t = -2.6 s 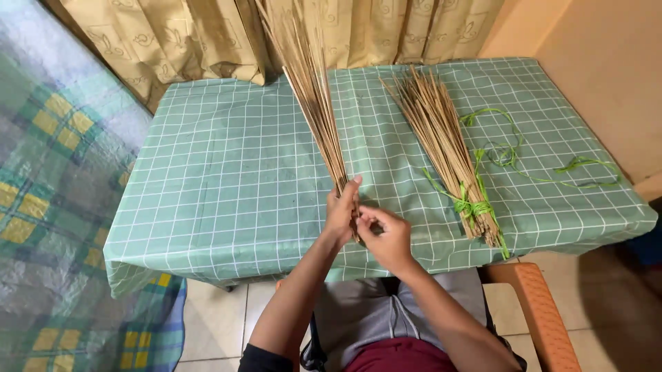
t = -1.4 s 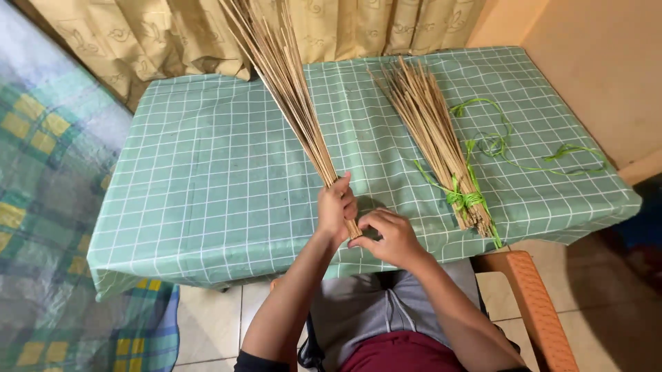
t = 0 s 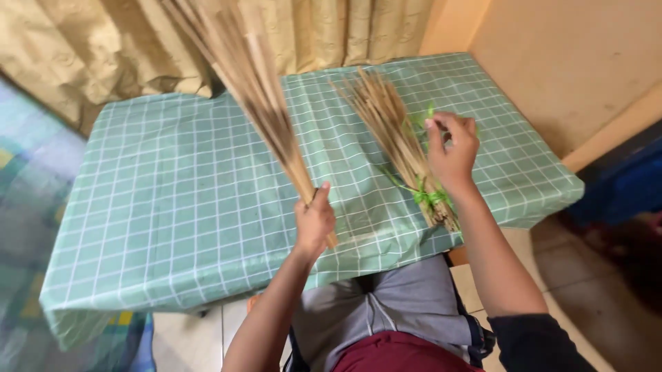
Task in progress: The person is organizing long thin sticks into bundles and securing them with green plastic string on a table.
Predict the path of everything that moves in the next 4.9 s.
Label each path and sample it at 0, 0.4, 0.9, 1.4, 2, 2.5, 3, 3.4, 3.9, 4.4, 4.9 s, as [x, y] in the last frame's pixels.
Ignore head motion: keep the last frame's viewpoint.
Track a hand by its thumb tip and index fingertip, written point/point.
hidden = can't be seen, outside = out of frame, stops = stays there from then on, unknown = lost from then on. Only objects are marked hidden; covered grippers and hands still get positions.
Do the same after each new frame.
bundle of long thin sticks: [267, 116] [260, 127] [225, 142] [223, 134] [315, 118] [293, 128] [262, 128] [225, 134] [212, 169] [220, 183] [231, 205]
green plastic string: [432, 126] [377, 182] [325, 216] [341, 199] [349, 226] [353, 216] [336, 254] [344, 264] [338, 250] [356, 222] [342, 230]
left hand: [328, 181]/[322, 206] [318, 181]/[332, 196] [296, 177]/[301, 183] [288, 173]/[289, 191] [346, 198]/[342, 220] [332, 183]/[341, 208] [327, 181]/[322, 213] [326, 180]/[335, 204] [344, 194]/[344, 204] [328, 190]/[337, 196] [314, 184]/[329, 180]
right hand: [429, 121]/[430, 121] [324, 205]/[320, 208] [342, 227]/[333, 224] [379, 213]/[369, 210] [333, 172]/[333, 164] [402, 162]/[393, 156] [348, 188]/[344, 201] [338, 231]/[348, 210] [352, 216]/[356, 203] [420, 170]/[389, 184] [356, 203]/[352, 200]

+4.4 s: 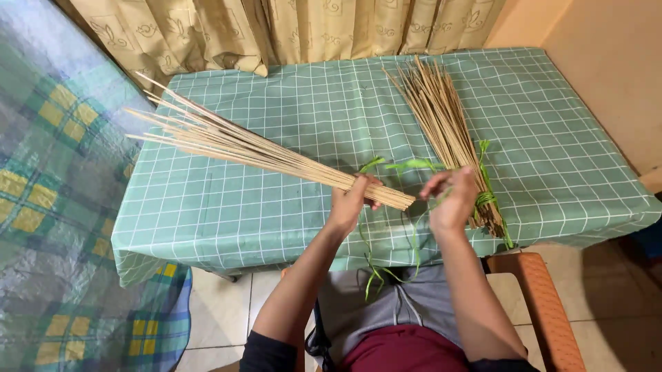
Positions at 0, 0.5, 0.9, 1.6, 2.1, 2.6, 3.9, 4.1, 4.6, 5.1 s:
bundle of long thin sticks: [271, 158] [280, 179] [272, 182] [261, 162] [225, 184] [229, 167] [263, 177] [224, 172] [247, 175] [242, 167]
green plastic string: [398, 212] [383, 218] [376, 218] [390, 205] [375, 177] [385, 182] [408, 208] [397, 195] [387, 190] [395, 191]
left hand: [372, 177]/[381, 184] [361, 169]/[376, 167] [354, 168]/[363, 169] [378, 183]/[379, 188] [362, 163]/[368, 169] [383, 180]/[382, 184] [396, 198]/[400, 199] [386, 186]/[384, 190] [375, 176]/[375, 180] [386, 174]/[387, 176]
right hand: [473, 167]/[438, 178] [400, 193]/[396, 190] [384, 197]/[377, 202] [401, 184]/[398, 179] [400, 187]/[384, 183] [400, 198]/[393, 196] [405, 222]/[409, 232] [397, 221]/[392, 226] [398, 233]/[381, 228] [403, 252]/[389, 247]

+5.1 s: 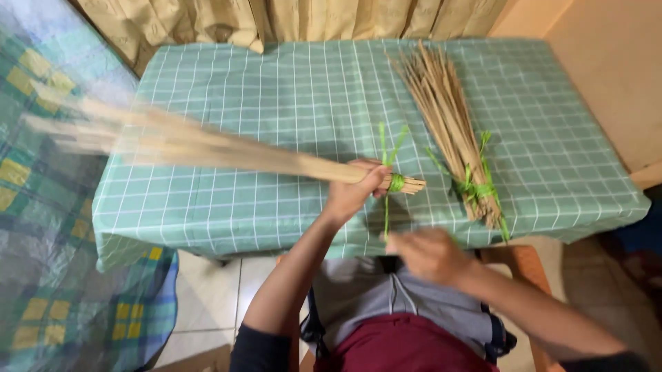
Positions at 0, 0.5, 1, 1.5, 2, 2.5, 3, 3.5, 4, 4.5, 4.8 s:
bundle of long thin sticks: [236, 153] [249, 158] [213, 166] [229, 156] [255, 163] [249, 168] [255, 169] [224, 181] [235, 177] [243, 149] [249, 151]
left hand: [386, 166]/[386, 169] [389, 178]/[386, 182] [380, 174]/[380, 177] [380, 173]/[377, 177] [385, 178]/[381, 170] [387, 177]/[386, 172] [391, 182]/[388, 175] [388, 188]/[388, 189] [388, 186]/[389, 193] [391, 185]/[385, 194] [394, 184]/[388, 187]
right hand: [401, 246]/[387, 240] [395, 243]/[387, 241] [398, 239]/[380, 231] [391, 220]/[383, 216] [392, 188]/[390, 186] [391, 188]/[395, 186] [393, 190]/[400, 186] [399, 191]/[398, 186] [397, 197]/[399, 188] [403, 197]/[392, 187] [393, 204]/[406, 172]

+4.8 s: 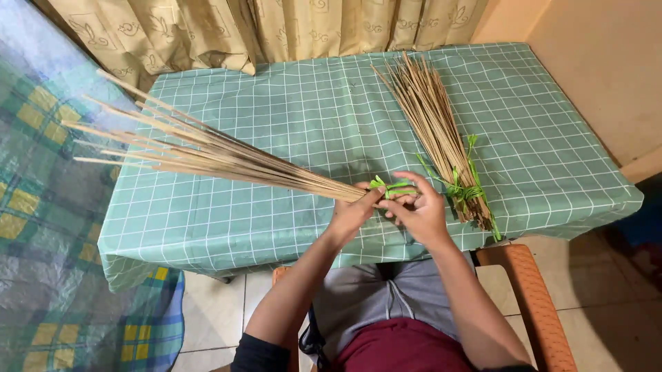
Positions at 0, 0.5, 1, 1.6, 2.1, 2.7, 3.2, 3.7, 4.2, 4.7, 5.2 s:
bundle of long thin sticks: [244, 162] [243, 163] [247, 170] [249, 165] [232, 172] [241, 164] [238, 163] [229, 169] [234, 156] [243, 157] [251, 154]
green plastic string: [385, 190] [386, 196] [381, 195] [382, 191] [386, 191] [384, 197] [384, 199] [387, 193] [384, 201] stops
right hand: [384, 205]/[395, 173] [398, 193]/[384, 186] [392, 198]/[381, 194] [395, 192]/[396, 187] [395, 196]/[388, 184] [394, 199]/[392, 183] [394, 206]/[391, 197] [392, 195]/[393, 191] [396, 202]/[394, 200] [400, 204]/[393, 208] [402, 210]/[401, 218]

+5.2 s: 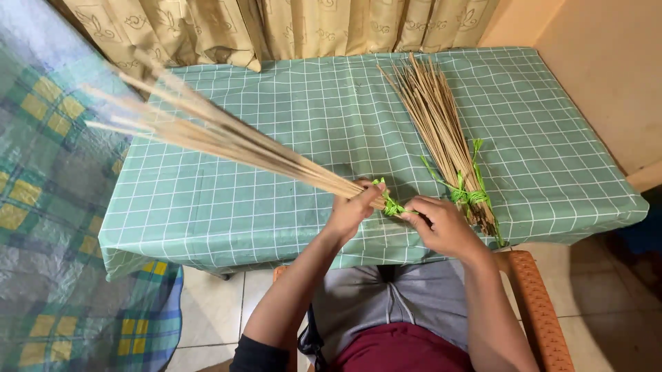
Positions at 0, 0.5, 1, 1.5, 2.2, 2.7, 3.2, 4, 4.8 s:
bundle of long thin sticks: [255, 151] [267, 137] [274, 128] [362, 81] [498, 126] [492, 146] stops
green plastic string: [390, 204] [389, 212] [394, 215] [446, 204] [523, 201] hidden hidden [517, 213] [517, 213]
bundle of long thin sticks: [447, 139] [447, 139] [447, 139] [447, 139] [447, 139] [452, 138] [455, 124] [293, 173] [256, 191]
green plastic string: [478, 196] [478, 196] [478, 196] [478, 196] [478, 196] [479, 195] [492, 186] [394, 184] [396, 180]
left hand: [388, 185]/[378, 198] [380, 186]/[368, 188] [382, 192]/[375, 199] [384, 192]/[391, 183] [373, 184]/[378, 182] [371, 181]/[377, 183] [366, 182]/[372, 185] [357, 166]/[359, 167] [371, 172]/[373, 171]
right hand: [406, 212]/[404, 220] [403, 219]/[408, 232] [386, 232]/[391, 193] [423, 202]/[425, 177] [508, 197]/[516, 184] [484, 187]/[495, 189] [477, 190]/[490, 190] [392, 192]/[399, 178] [409, 185]/[409, 179]

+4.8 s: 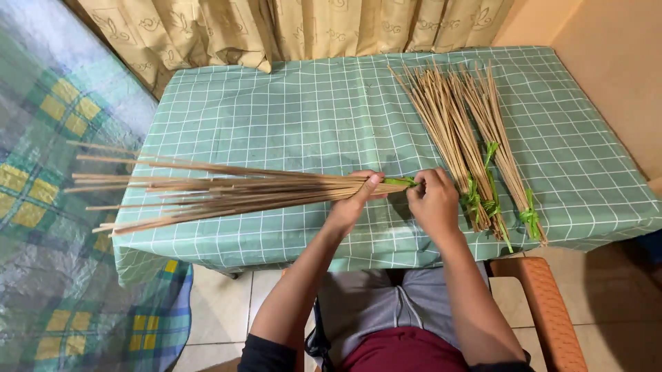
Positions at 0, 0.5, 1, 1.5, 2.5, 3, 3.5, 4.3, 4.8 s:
bundle of long thin sticks: [264, 191] [277, 190] [290, 185] [279, 192] [285, 193] [294, 183] [279, 184] [302, 185] [276, 179]
green plastic string: [405, 183] [406, 181] [412, 178] [422, 183] [419, 176] [417, 179] [422, 176] [412, 189] [503, 178]
left hand: [380, 174]/[381, 173] [362, 169]/[365, 169] [356, 166]/[364, 171] [364, 171]/[368, 171] [357, 170]/[365, 172] [346, 166]/[354, 170] [353, 174]/[359, 169] [349, 168]/[362, 176] [339, 165]/[344, 175]
right hand: [418, 187]/[418, 182] [421, 189]/[419, 188] [434, 182]/[431, 182] [440, 182]/[433, 171] [424, 178]/[425, 182] [425, 180]/[431, 187] [441, 177]/[443, 166] [394, 206]/[406, 165] [494, 162]/[500, 153]

